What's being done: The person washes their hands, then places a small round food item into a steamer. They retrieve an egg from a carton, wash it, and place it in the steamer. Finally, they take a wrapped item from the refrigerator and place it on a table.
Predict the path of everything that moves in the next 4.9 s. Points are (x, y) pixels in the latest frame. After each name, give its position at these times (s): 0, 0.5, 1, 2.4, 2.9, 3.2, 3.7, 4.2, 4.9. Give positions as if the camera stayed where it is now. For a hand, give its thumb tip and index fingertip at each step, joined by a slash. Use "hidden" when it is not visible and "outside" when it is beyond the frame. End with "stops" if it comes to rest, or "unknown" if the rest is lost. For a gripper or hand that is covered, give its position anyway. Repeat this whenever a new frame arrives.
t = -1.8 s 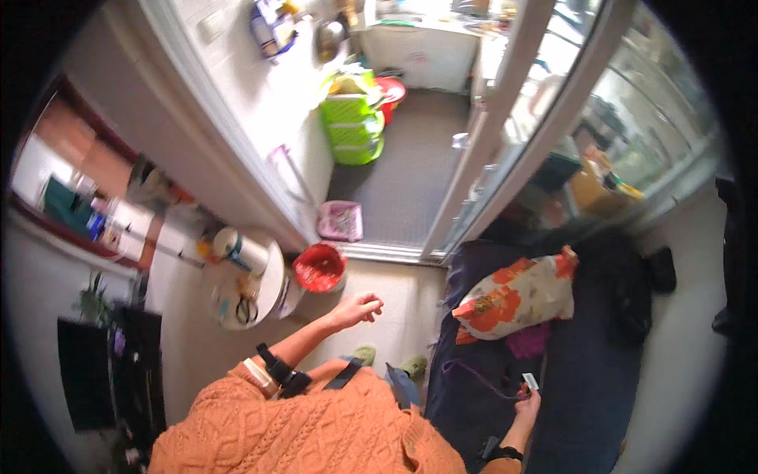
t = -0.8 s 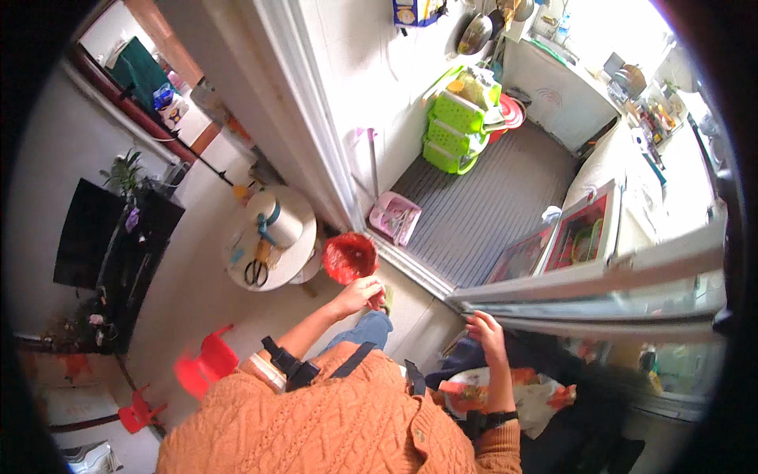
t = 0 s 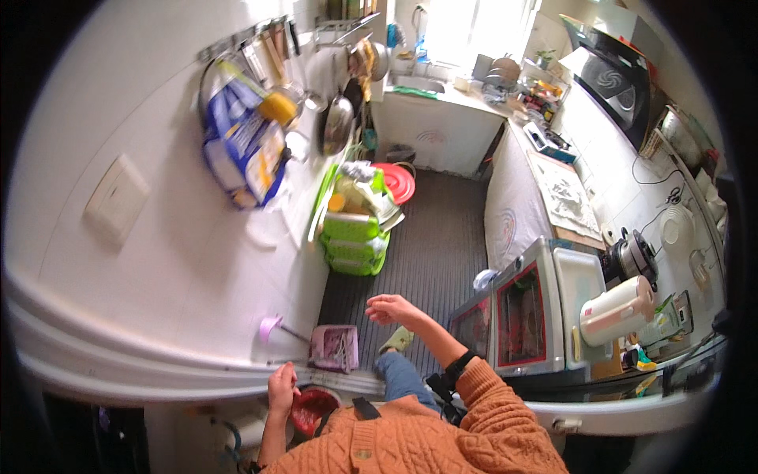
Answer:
left hand: (289, 364)/(294, 379) (373, 213)/(373, 226) (415, 152)/(415, 161) (408, 70)/(409, 74) (403, 72)/(408, 75) (403, 73)/(408, 76) (404, 79)/(408, 81) (411, 74)/(411, 81) (410, 78)/(416, 77)
right hand: (373, 303)/(367, 303) (437, 219)/(431, 221) (472, 160)/(468, 162) (431, 67)/(428, 69) (404, 79)/(403, 80) (400, 85)/(399, 85) (402, 81)/(401, 82) (409, 77)/(406, 81) (410, 72)/(408, 74)

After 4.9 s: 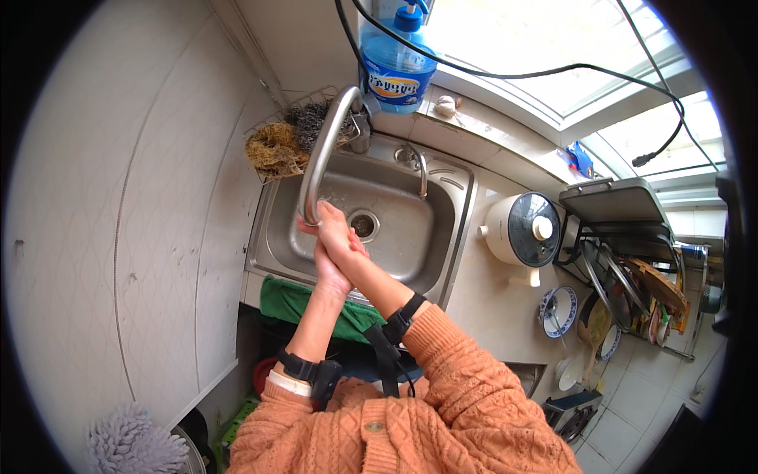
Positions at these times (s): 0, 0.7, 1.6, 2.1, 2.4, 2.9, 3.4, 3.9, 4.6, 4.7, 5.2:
left hand: (321, 226)/(343, 226) (325, 201)/(336, 205) (301, 208)/(312, 206) (314, 223)/(335, 220) (314, 198)/(324, 215) (338, 229)/(336, 216) (327, 231)/(333, 237) (327, 232)/(329, 233) (389, 242)/(389, 247) (410, 260)/(409, 268) (491, 297)/(487, 293)
right hand: (317, 204)/(314, 208) (334, 237)/(315, 249) (311, 222)/(301, 217) (311, 214)/(321, 222) (342, 214)/(313, 220) (329, 174)/(325, 169) (308, 169)/(307, 167) (315, 172)/(316, 162) (382, 295)/(376, 280) (404, 320)/(396, 310) (484, 329)/(489, 323)

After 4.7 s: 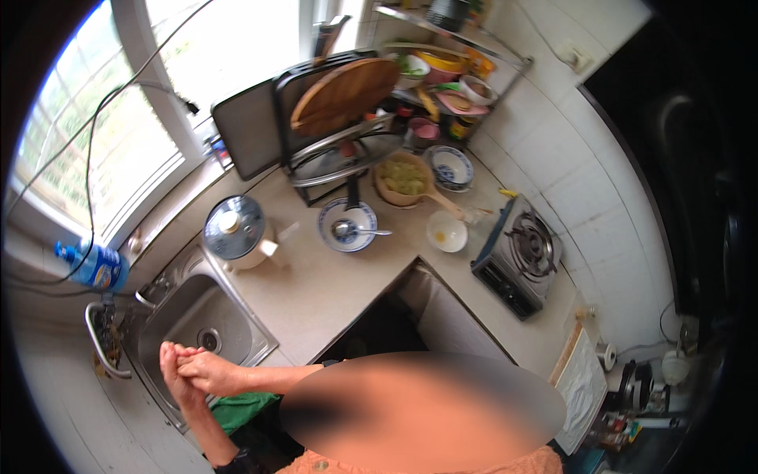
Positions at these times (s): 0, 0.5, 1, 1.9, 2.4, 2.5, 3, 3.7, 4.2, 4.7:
small white bowl: (477, 90) (477, 90) (477, 90) (477, 90) (473, 96) (473, 96) (495, 104) (374, 268) (329, 296) (331, 297)
round brown bun: hidden hidden (478, 90) (478, 90) (478, 90) (477, 90) (499, 101) (377, 261) (311, 294) (335, 294)
left hand: (169, 348)/(175, 352) (270, 295)/(262, 296) (429, 348)/(424, 330) (465, 140)/(455, 120) (476, 114)/(469, 100) (479, 117)/(473, 103) (493, 111)/(488, 94) (373, 271)/(357, 248) (299, 291)/(304, 272) (326, 295)/(328, 251)
right hand: (193, 381)/(186, 380) (299, 315)/(299, 306) (423, 367)/(429, 341) (497, 109)/(491, 116) (482, 104)/(473, 112) (483, 105)/(474, 112) (502, 124)/(496, 123) (384, 281)/(385, 268) (339, 304)/(340, 298) (360, 309)/(363, 301)

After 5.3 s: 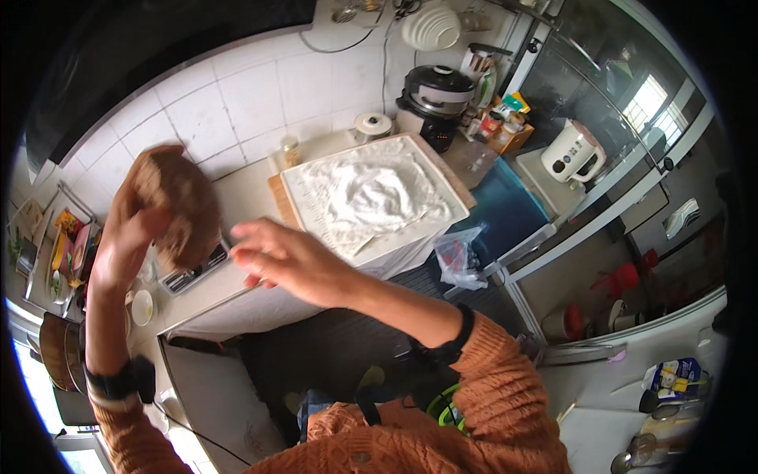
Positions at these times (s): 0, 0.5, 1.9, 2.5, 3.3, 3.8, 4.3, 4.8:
round brown bun: (175, 207) (489, 59) (473, 79) (468, 81) (428, 103) (456, 97) (430, 104) (421, 103)
black and silver cooker lid: (439, 87) (439, 87) (437, 89) (433, 79) (388, 104) (373, 112) stops
perforated metal steamer tray: hidden hidden hidden (463, 91) (429, 101) (459, 99) (432, 107) (426, 105)
left hand: (164, 216)/(180, 153) (495, 58)/(476, 44) (445, 80)/(427, 71) (429, 71)/(419, 59) (380, 88)/(362, 87) (372, 106)/(369, 110) (377, 110)/(379, 113) (377, 110)/(379, 110)
right hand: (238, 254)/(238, 234) (504, 69)/(489, 69) (480, 79)/(476, 82) (473, 79)/(471, 84) (453, 99)/(460, 96) (485, 102)/(485, 107) (463, 106)/(465, 109) (454, 107)/(454, 112)

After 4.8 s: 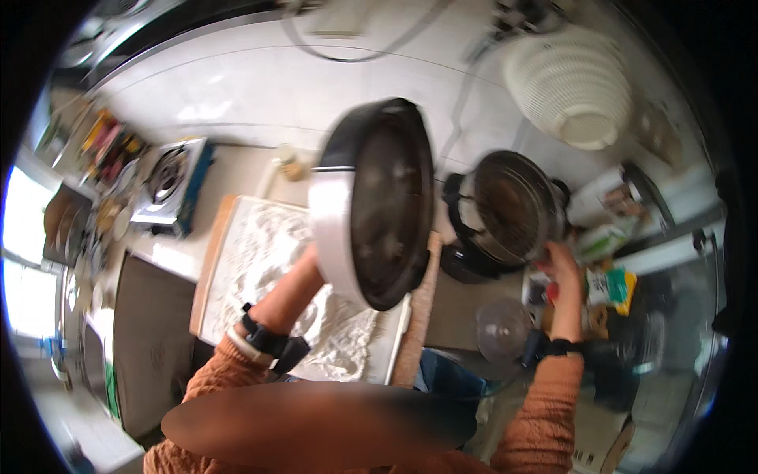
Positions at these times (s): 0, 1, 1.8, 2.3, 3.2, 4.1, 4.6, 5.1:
black and silver cooker lid: (374, 204) (143, 361) (184, 454) (221, 441) (236, 438) hidden hidden hidden
left hand: (367, 203)/(380, 201) (140, 368)/(145, 358) (193, 468)/(198, 466) (223, 439)/(223, 449) (238, 435)/(234, 445) (97, 365)/(101, 363) (72, 339)/(77, 329) (77, 308)/(80, 306)
right hand: (546, 241)/(542, 244) (171, 302)/(182, 298) (174, 436)/(186, 431) (213, 411)/(223, 408) (237, 410)/(239, 402) (100, 355)/(105, 356) (101, 333)/(106, 330) (95, 308)/(99, 308)

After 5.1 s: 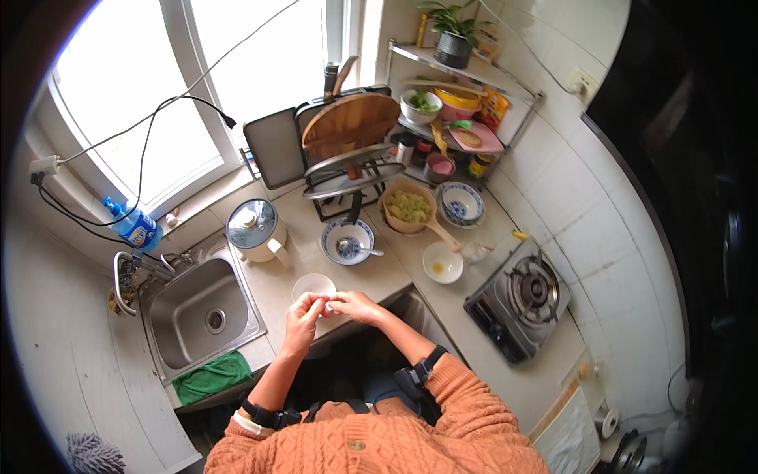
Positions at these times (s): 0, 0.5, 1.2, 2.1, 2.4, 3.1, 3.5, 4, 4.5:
glass lid with red knob: (351, 161) (340, 163) (363, 150) outside outside (637, 457) (633, 454) (638, 465) (638, 465)
left hand: (323, 299)/(328, 300) (308, 203)/(298, 190) (368, 191)/(373, 183) outside outside (643, 457)/(646, 446) (640, 455)/(643, 444) outside (627, 459)/(636, 453)
right hand: (328, 305)/(325, 304) (365, 165)/(360, 152) (405, 162)/(411, 155) outside outside outside outside outside outside/(586, 471)

